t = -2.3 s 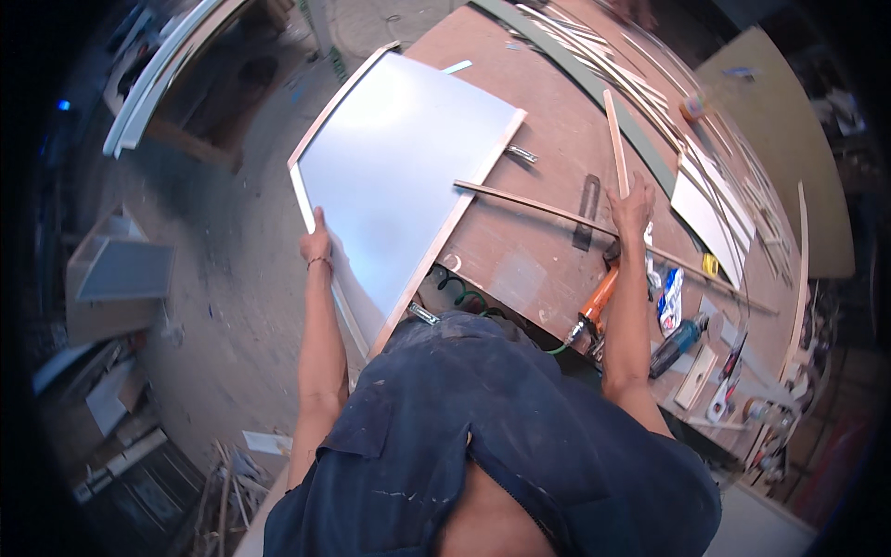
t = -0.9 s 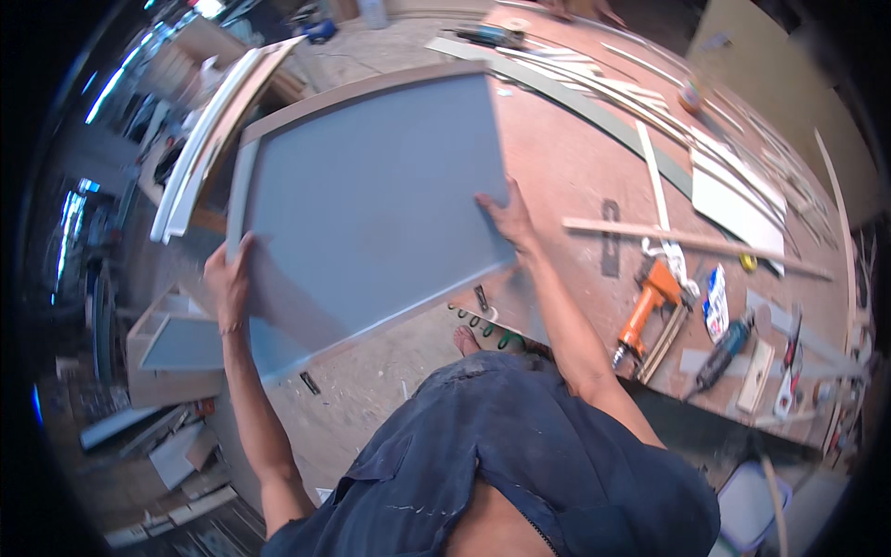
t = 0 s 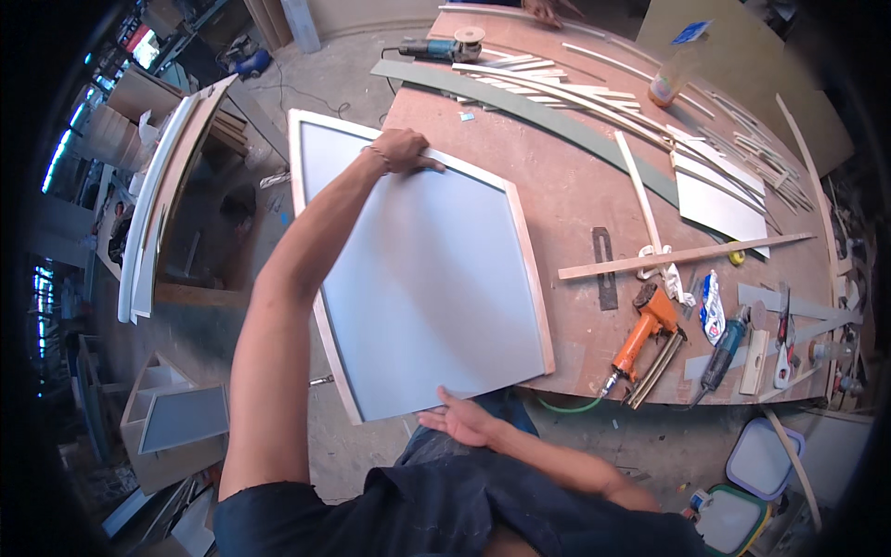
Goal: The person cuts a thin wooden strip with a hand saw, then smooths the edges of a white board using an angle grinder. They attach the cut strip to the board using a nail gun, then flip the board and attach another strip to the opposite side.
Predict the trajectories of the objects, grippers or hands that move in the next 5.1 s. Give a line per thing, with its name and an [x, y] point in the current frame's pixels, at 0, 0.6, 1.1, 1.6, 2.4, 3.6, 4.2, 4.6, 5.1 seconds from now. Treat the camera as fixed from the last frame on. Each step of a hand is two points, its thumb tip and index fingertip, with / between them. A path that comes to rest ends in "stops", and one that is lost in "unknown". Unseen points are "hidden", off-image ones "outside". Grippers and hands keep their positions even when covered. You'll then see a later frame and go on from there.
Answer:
white board with wooden frame: [425, 278] [448, 251] stops
long thin wooden strip: [692, 255] [692, 255] [692, 255] [728, 260] [759, 321] [785, 263] [783, 293] [783, 281] [783, 267]
thin white-faced wooden strip: [789, 384] [789, 384] [789, 384] [789, 384] [789, 384] [803, 436] [836, 384] [821, 381] [642, 461]
left hand: [441, 171]/[415, 157] [496, 164]/[496, 146] [483, 354]/[485, 345] [601, 263]/[605, 230] [619, 367]/[598, 371] [743, 338]/[727, 338] [772, 374]/[774, 360] [741, 417]/[744, 410] [425, 455]/[414, 445]
right hand: [441, 388]/[424, 393] [401, 362]/[383, 368] [491, 416]/[483, 399] [540, 491]/[538, 474] [764, 399]/[762, 382] [770, 448]/[764, 444] [825, 396]/[824, 386] [814, 398]/[809, 385] [661, 442]/[662, 429]

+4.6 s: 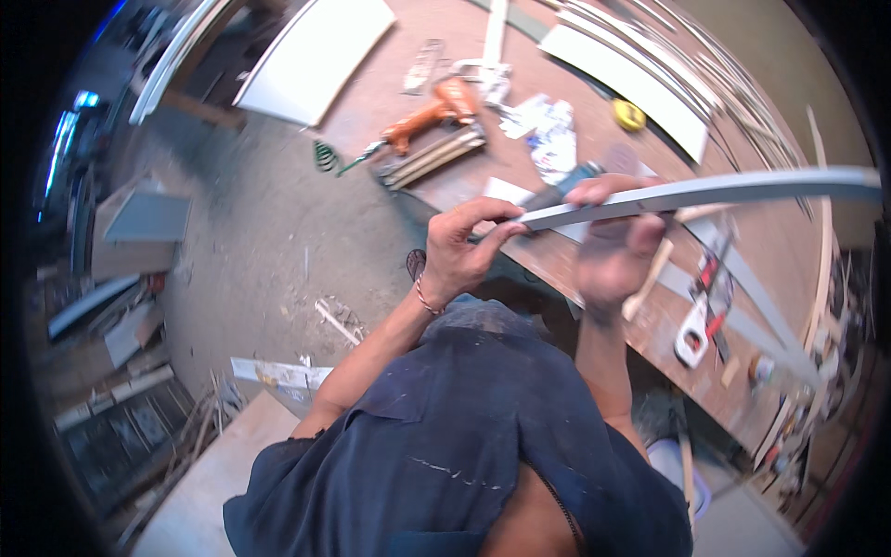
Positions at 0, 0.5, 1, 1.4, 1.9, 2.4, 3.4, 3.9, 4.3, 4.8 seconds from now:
thin white-faced wooden strip: [689, 194] [312, 158] [323, 131] [298, 124] [292, 115] [312, 96] [486, 55] [531, 53] stops
left hand: [509, 228]/[510, 211] [225, 161]/[223, 151] [244, 125]/[245, 123] [243, 124]/[242, 124] [234, 127]/[236, 123] [236, 135]/[240, 138] [432, 130]/[452, 102] [556, 259]/[586, 248] [639, 550]/[642, 553] [688, 514]/[721, 478]
right hand: [664, 220]/[645, 182] [347, 171]/[351, 154] [361, 150]/[372, 146] [355, 156]/[374, 160] [338, 152]/[364, 156] [330, 110]/[356, 110] unknown

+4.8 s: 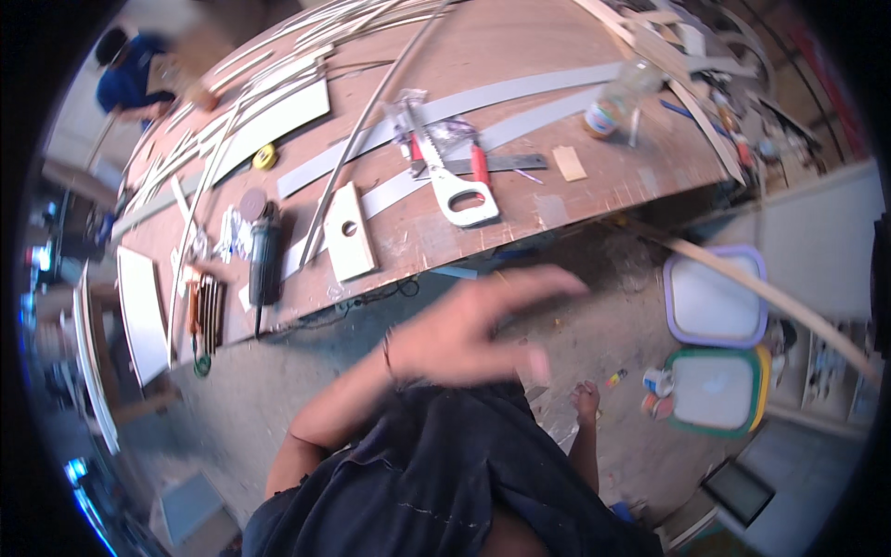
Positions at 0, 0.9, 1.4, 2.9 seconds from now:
long thin wooden strip: [365, 118] [379, 68] [393, 87] [584, 216]
left hand: [548, 381]/[572, 284] [316, 182]/[318, 196] [308, 250]/[310, 250] [347, 318]/[341, 299]
right hand: [578, 384]/[584, 379] [539, 301]/[542, 295] [426, 13]/[426, 18] [582, 208]/[588, 199]

